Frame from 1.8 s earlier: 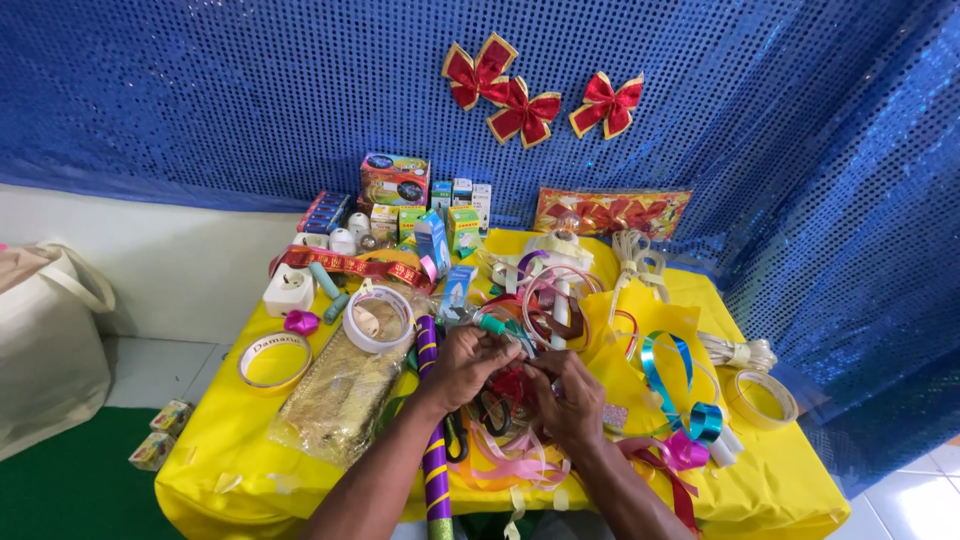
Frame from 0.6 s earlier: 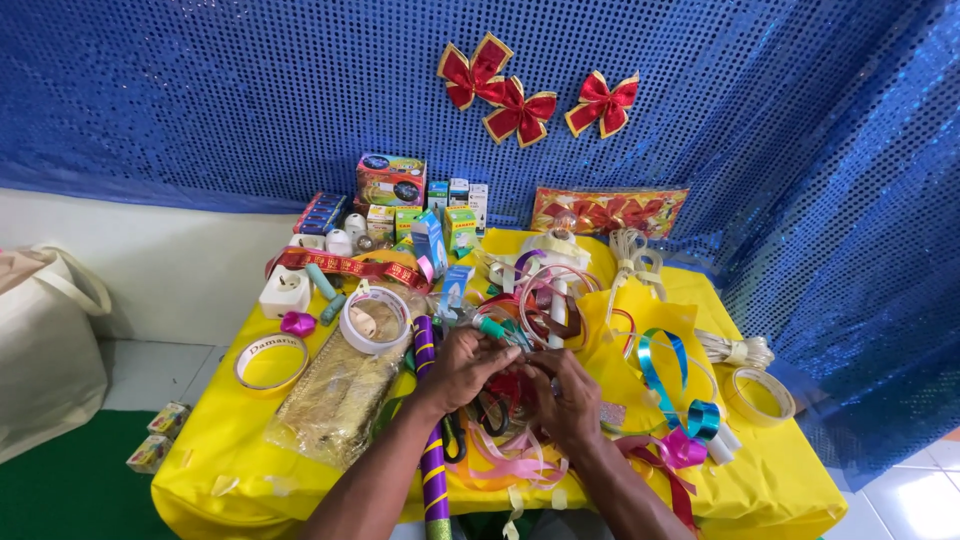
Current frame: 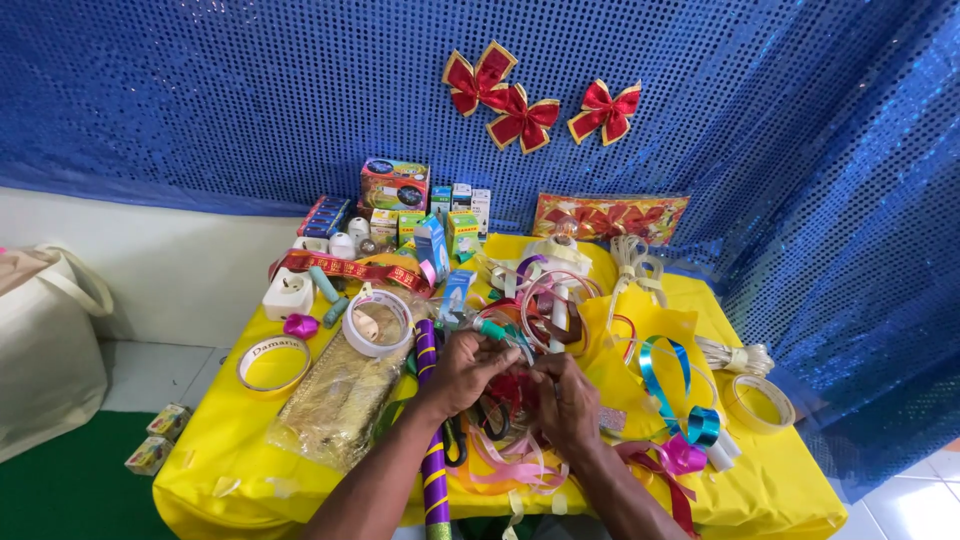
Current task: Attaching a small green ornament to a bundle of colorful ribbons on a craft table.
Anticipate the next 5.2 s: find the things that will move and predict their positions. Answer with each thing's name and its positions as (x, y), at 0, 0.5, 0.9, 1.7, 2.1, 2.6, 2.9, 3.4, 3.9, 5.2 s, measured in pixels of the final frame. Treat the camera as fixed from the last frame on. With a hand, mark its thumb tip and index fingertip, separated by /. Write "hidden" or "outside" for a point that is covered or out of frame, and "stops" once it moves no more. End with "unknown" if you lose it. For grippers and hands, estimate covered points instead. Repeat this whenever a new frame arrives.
right hand: (545, 371)/(541, 372) (529, 374)/(535, 370) (537, 375)/(539, 375) (540, 371)/(543, 371) (521, 377)/(529, 367) (537, 373)/(537, 378) (540, 372)/(540, 369) (536, 373)/(537, 380) (535, 371)/(542, 360) (523, 379)/(528, 368)

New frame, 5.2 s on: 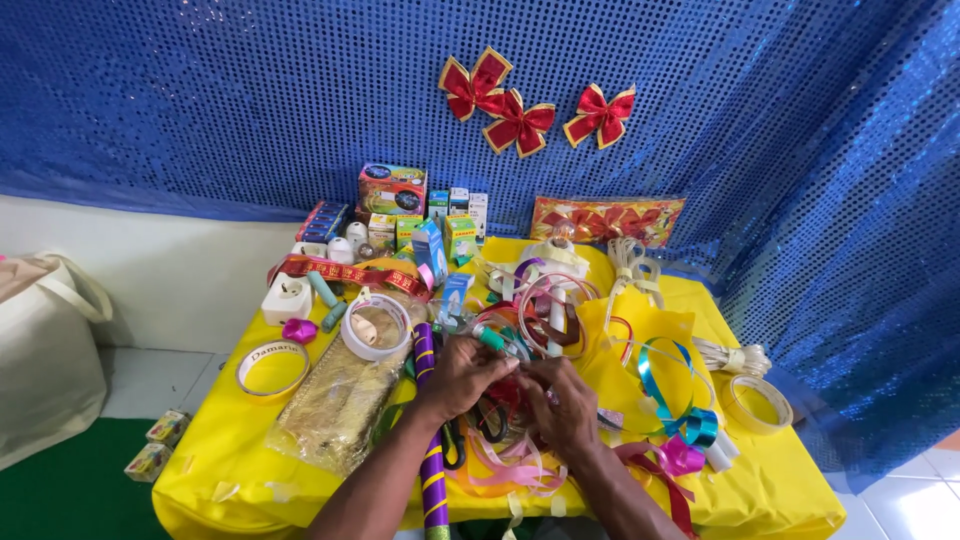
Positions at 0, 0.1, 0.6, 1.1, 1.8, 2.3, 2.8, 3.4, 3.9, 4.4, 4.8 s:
left hand: (517, 363)/(515, 372) (518, 364)/(517, 372) (510, 352)/(487, 373) (516, 362)/(518, 364) (514, 350)/(516, 352) (513, 349)/(514, 359) (512, 348)/(518, 355) (518, 353)/(520, 355) (517, 355)/(520, 361) (520, 360)/(519, 367) (520, 362)/(521, 369)
right hand: (521, 381)/(526, 370) (530, 375)/(531, 379) (535, 374)/(542, 377) (517, 385)/(527, 376) (536, 372)/(538, 375) (528, 376)/(527, 361) (528, 375)/(529, 352) (526, 377)/(527, 357) (530, 373)/(536, 354) (529, 374)/(532, 374) (530, 374)/(532, 375)

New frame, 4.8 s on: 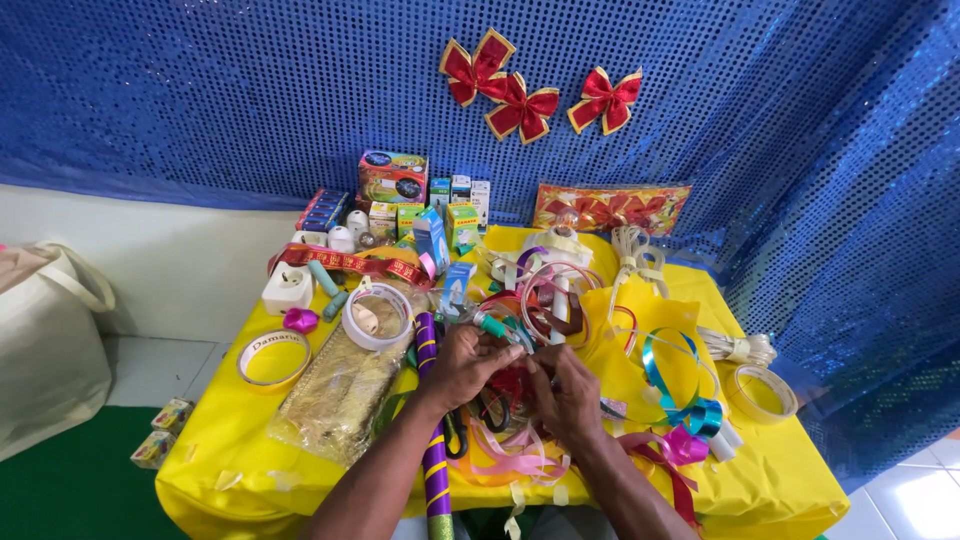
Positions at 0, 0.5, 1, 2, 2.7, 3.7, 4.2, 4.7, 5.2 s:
green socket with small clear bulb and cord: (494, 326) (503, 347) (483, 321) (495, 332) stops
left hand: (523, 352)/(524, 359) (531, 363)/(528, 353) (513, 341)/(514, 336) (527, 355)/(526, 346) stops

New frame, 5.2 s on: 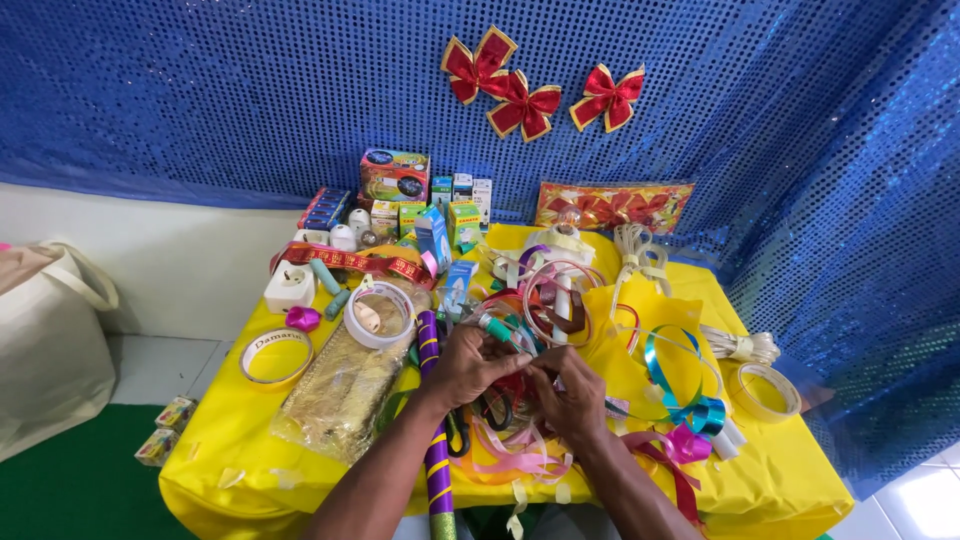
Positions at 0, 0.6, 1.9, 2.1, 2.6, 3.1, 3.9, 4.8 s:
green socket with small clear bulb and cord: (498, 328) (494, 326) (498, 334) (486, 324) (441, 303) (448, 306) (467, 310) (480, 317)
left hand: (530, 358)/(529, 350) (525, 354)/(523, 359) (527, 357)/(530, 355) (514, 345)/(514, 348) (476, 314)/(476, 321) (479, 318)/(479, 319) (502, 327)/(494, 328) (513, 337)/(503, 339)
right hand: (528, 368)/(536, 367) (528, 374)/(528, 370) (531, 366)/(537, 366) (534, 364)/(538, 364) (554, 354)/(547, 361) (565, 343)/(556, 354) (516, 331)/(511, 338) (520, 347)/(511, 348)

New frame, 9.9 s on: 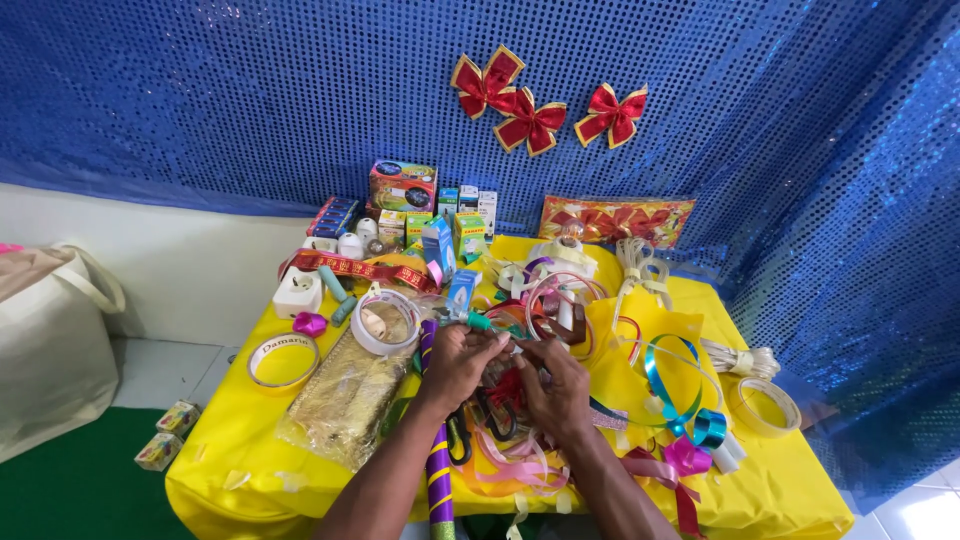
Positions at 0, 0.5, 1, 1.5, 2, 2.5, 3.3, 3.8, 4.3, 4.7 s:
left hand: (512, 336)/(503, 340) (512, 336)/(502, 339) (513, 337)/(507, 339) (513, 338)/(507, 340) (519, 341)/(509, 342) (519, 347)/(519, 336) (511, 342)/(512, 346) (517, 347)/(520, 357) (512, 341)/(510, 349) (518, 349)/(523, 356)
right hand: (521, 357)/(516, 344) (518, 357)/(509, 346) (524, 353)/(522, 350) (522, 355)/(517, 351) (518, 358)/(517, 354) (525, 357)/(524, 360) (521, 357)/(527, 351) (520, 361)/(527, 362) stops

